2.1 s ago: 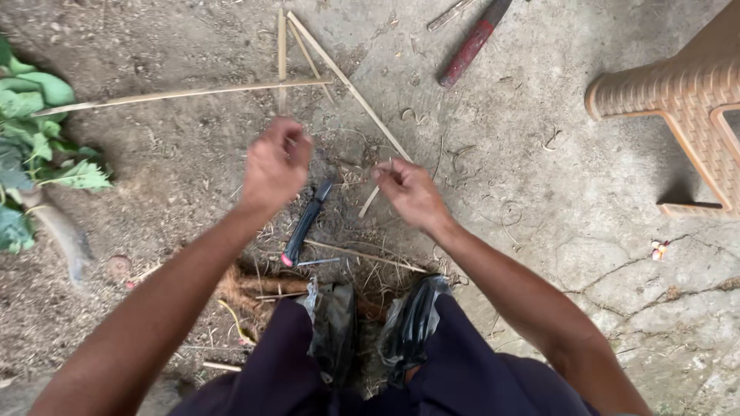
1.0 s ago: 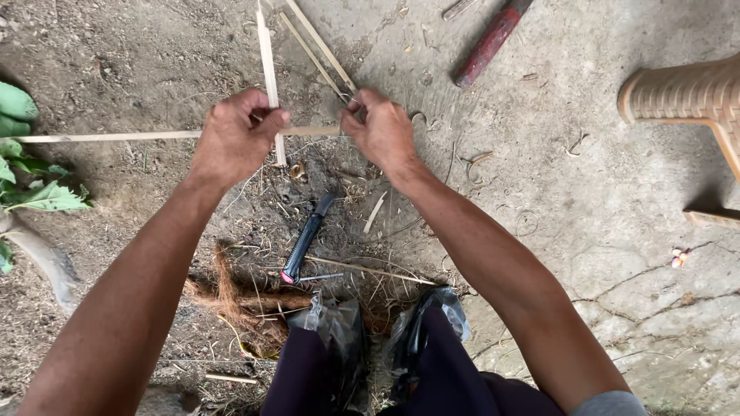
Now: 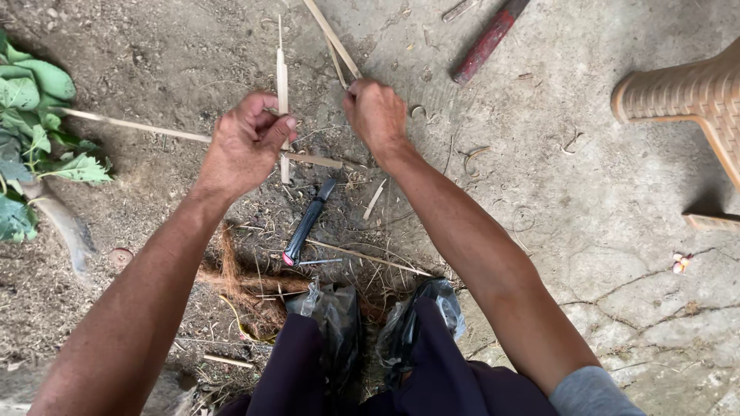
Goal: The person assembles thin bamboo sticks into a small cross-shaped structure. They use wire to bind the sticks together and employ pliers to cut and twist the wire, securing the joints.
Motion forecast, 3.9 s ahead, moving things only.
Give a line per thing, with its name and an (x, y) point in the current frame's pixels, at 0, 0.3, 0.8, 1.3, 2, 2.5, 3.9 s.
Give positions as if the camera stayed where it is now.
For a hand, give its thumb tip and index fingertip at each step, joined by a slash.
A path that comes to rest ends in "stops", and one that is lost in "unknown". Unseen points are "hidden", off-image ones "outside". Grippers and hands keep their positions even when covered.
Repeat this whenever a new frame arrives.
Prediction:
bamboo cross with pointed upright and long crossbar: (283, 151) (285, 158) (294, 168) (299, 172) (320, 228) (326, 243) (337, 238)
short flat bamboo stick: (336, 62) (336, 62) (336, 62) (340, 54) (360, 203) (363, 222) (353, 212)
long thin bamboo stick: (345, 55) (345, 53) (350, 51) (344, 60) (373, 142) stops
thin metal wire: (387, 214) (388, 215) (390, 217) (391, 211) hidden hidden (431, 267)
left hand: (296, 117)/(295, 116) (294, 121)/(299, 128) (298, 123)/(309, 128) (305, 128)/(312, 127) (334, 189)/(342, 185) (335, 195)/(344, 162) (336, 182)/(344, 164)
right hand: (339, 84)/(342, 82) (339, 91)/(355, 87) (341, 92)/(356, 79) (360, 100)/(360, 101) (411, 242)/(403, 224) (415, 257)/(409, 239) (396, 267)/(399, 247)

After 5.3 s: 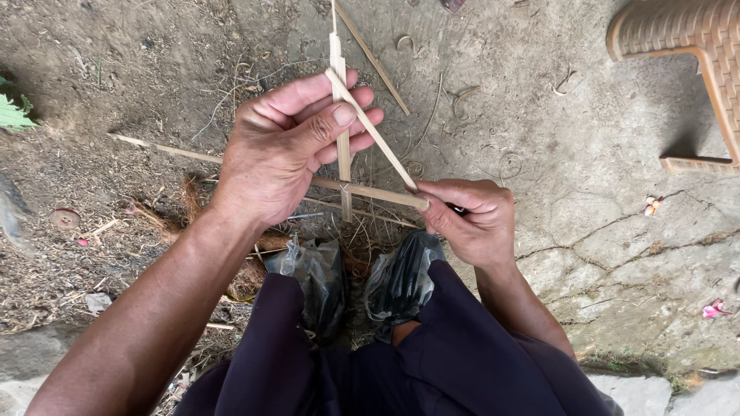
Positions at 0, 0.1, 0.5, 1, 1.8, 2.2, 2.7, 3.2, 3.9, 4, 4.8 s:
bamboo cross with pointed upright and long crossbar: (345, 185) (347, 185) (355, 181) (359, 178) (337, 195) (324, 234) (318, 259) (312, 265) (315, 263) (323, 257) (340, 247)
short flat bamboo stick: (372, 129) (372, 130) (375, 126) (378, 125) (370, 155) (367, 209) (356, 235) (351, 241) (348, 234) (341, 224) (359, 176)
thin metal wire: hidden hidden hidden hidden hidden (433, 149) (352, 181) (354, 191) hidden hidden (365, 184)
left hand: (339, 112)/(348, 78) (340, 111)/(349, 77) (344, 105)/(359, 73) (353, 110)/(367, 77) (355, 134)/(372, 120) (367, 179)/(379, 173) (363, 205)/(364, 163) (361, 210)/(366, 199) (354, 204)/(359, 192) (352, 194)/(356, 181) (350, 189)/(351, 174)
right hand: (421, 203)/(418, 186) (419, 205)/(415, 186) (415, 207)/(416, 180) (420, 200)/(420, 180) (438, 238)/(424, 188) (439, 163)/(427, 132) (380, 188)/(377, 181) (388, 194)/(378, 180) (388, 197)/(381, 182) (384, 197)/(377, 177) (370, 195)/(378, 176)

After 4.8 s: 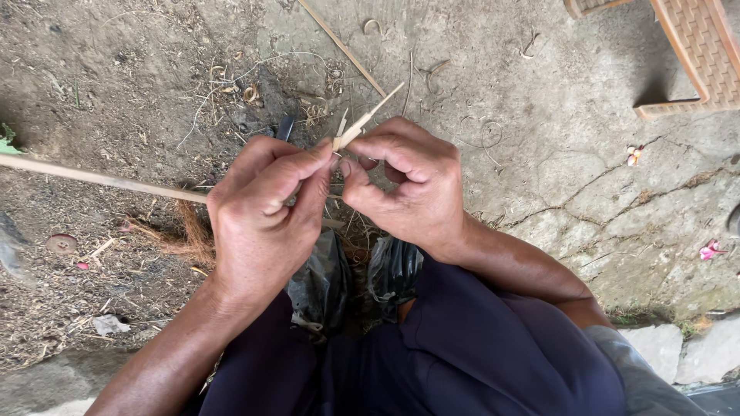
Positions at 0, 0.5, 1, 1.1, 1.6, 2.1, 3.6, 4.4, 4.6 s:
bamboo cross with pointed upright and long crossbar: (327, 221) (309, 233) (297, 229) (298, 227) (305, 234) (314, 237) (315, 215) (318, 211) (318, 209)
short flat bamboo stick: (335, 148) (336, 198) (334, 199) (334, 196) (329, 200) (337, 207) (340, 192) (347, 190) (344, 185)
thin metal wire: (342, 157) (341, 154) (352, 153) (353, 161) (338, 160) (338, 164) (423, 209) (411, 197) (418, 187)
left hand: (328, 162)/(327, 146) (330, 168)/(331, 148) (322, 164)/(318, 144) (320, 159)/(319, 144) (323, 162)/(322, 151) (330, 171)/(331, 159) (326, 150)/(330, 140) (335, 152)/(339, 140) (331, 145)/(333, 133)
right hand: (349, 168)/(354, 148) (348, 161)/(355, 145) (359, 160)/(363, 150) (355, 171)/(358, 164) (348, 175)/(355, 165) (345, 175)/(358, 169) (353, 156)/(349, 142) (356, 148)/(352, 136) (349, 154)/(349, 133)

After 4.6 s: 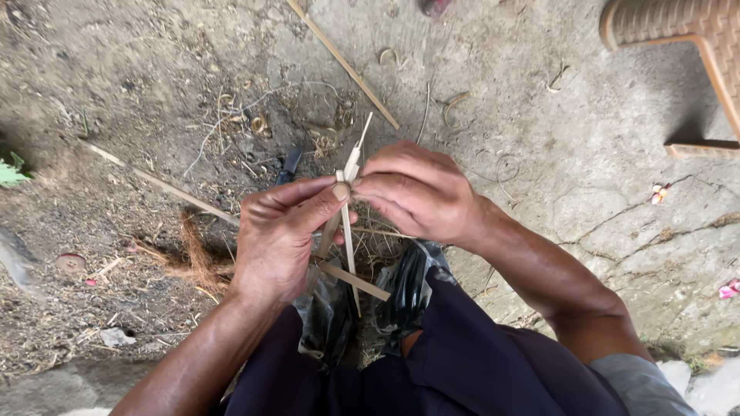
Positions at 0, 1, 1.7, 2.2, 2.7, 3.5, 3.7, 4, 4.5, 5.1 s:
bamboo cross with pointed upright and long crossbar: (319, 262) (224, 237) (286, 280) (283, 310) (287, 315) (315, 295) (345, 301) (330, 267) (298, 298) (317, 275)
short flat bamboo stick: (348, 237) (242, 188) (270, 232) (275, 270) (282, 280) hidden hidden hidden hidden hidden
thin metal wire: (425, 248) (313, 152) (292, 234) hidden hidden hidden (350, 363) (360, 328) (366, 333) (388, 236)
orange-handled pliers: hidden hidden (400, 202) (405, 214) (408, 225) (419, 263) (436, 295) (423, 268) (401, 255) (394, 316)
left hand: (336, 195)/(340, 180) (220, 164)/(216, 146) (275, 242)/(253, 232) (280, 278)/(257, 274) (278, 290)/(260, 280) (312, 286)/(310, 274) (330, 306)/(337, 296) (321, 277)/(329, 268) (301, 265)/(294, 250) (302, 282)/(310, 279)

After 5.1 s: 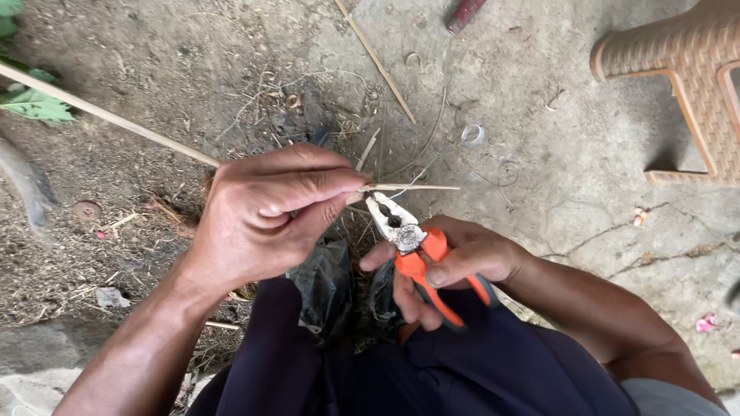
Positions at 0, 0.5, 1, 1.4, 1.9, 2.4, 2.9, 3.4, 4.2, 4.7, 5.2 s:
bamboo cross with pointed upright and long crossbar: (362, 190) (358, 186) (356, 191) (317, 198) (314, 202) (341, 181) (315, 197) (307, 219) (339, 173) (330, 204) (339, 220)
short flat bamboo stick: hidden hidden hidden (335, 136) (331, 136) (327, 135) (322, 135) (333, 172) (334, 151) (335, 137) (343, 150)
thin metal wire: (419, 176) (426, 166) (383, 155) (345, 145) (349, 168) (353, 186) (334, 140) (341, 195) (351, 167) (358, 146) (368, 152)
orange-handled pliers: (416, 247) (414, 227) (418, 235) (408, 171) (409, 214) (410, 216) (413, 159) (418, 211) (410, 212) (421, 166) (437, 151)
left hand: (347, 197)/(357, 189) (343, 194)/(351, 185) (340, 195)/(349, 189) (324, 147)/(331, 142) (320, 176)/(327, 176) (332, 189)/(342, 182) (314, 149)/(314, 137) (317, 181)/(323, 176) (330, 181)/(338, 172) (331, 158)/(331, 143) (342, 170)/(337, 154)
right hand: (435, 280)/(372, 265) (410, 256)/(394, 241) (429, 290)/(400, 242) (427, 209)/(423, 130) (412, 256)/(392, 233) (410, 266)/(395, 227) (426, 189)/(440, 128) (421, 250)/(403, 221) (419, 257)/(412, 215) (438, 190)/(450, 123) (471, 138)/(469, 95)

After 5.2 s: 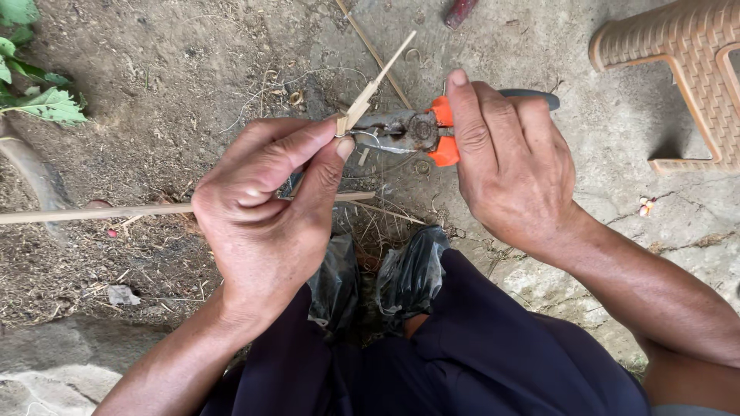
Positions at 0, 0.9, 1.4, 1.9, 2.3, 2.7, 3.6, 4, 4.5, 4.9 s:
bamboo cross with pointed upright and long crossbar: (340, 196) (347, 197) (364, 182) (386, 213) (364, 198) (305, 203) (322, 251) (308, 236) stops
short flat bamboo stick: (342, 127) hidden hidden hidden hidden (339, 178) (363, 238) (348, 209) (350, 208) (354, 221)
thin metal wire: (368, 135) (381, 145) (438, 243) (489, 227) (446, 195) (438, 103) (497, 164) (477, 124) (473, 145) (477, 163)
orange-handled pliers: (435, 132) (447, 144) (450, 194) (431, 258) (412, 248) (411, 191) (412, 214) (414, 158) (422, 204) (406, 216)
left hand: (341, 148)/(336, 131) (348, 162)/(349, 138) (366, 178)/(374, 165) (362, 218)/(375, 211) (355, 198)/(366, 195) (329, 150)/(337, 134) (358, 188)/(370, 164) (330, 167)/(337, 150) (349, 174)/(359, 154) (359, 183)/(372, 164)
right hand: (468, 119)/(464, 73) (477, 145)/(471, 102) (444, 221)/(447, 203) (435, 303)/(425, 300) (431, 288)/(413, 293) (392, 221)/(390, 207) (418, 248)/(387, 240) (411, 177)/(399, 184) (412, 237)/(400, 204) (409, 243)/(379, 219)

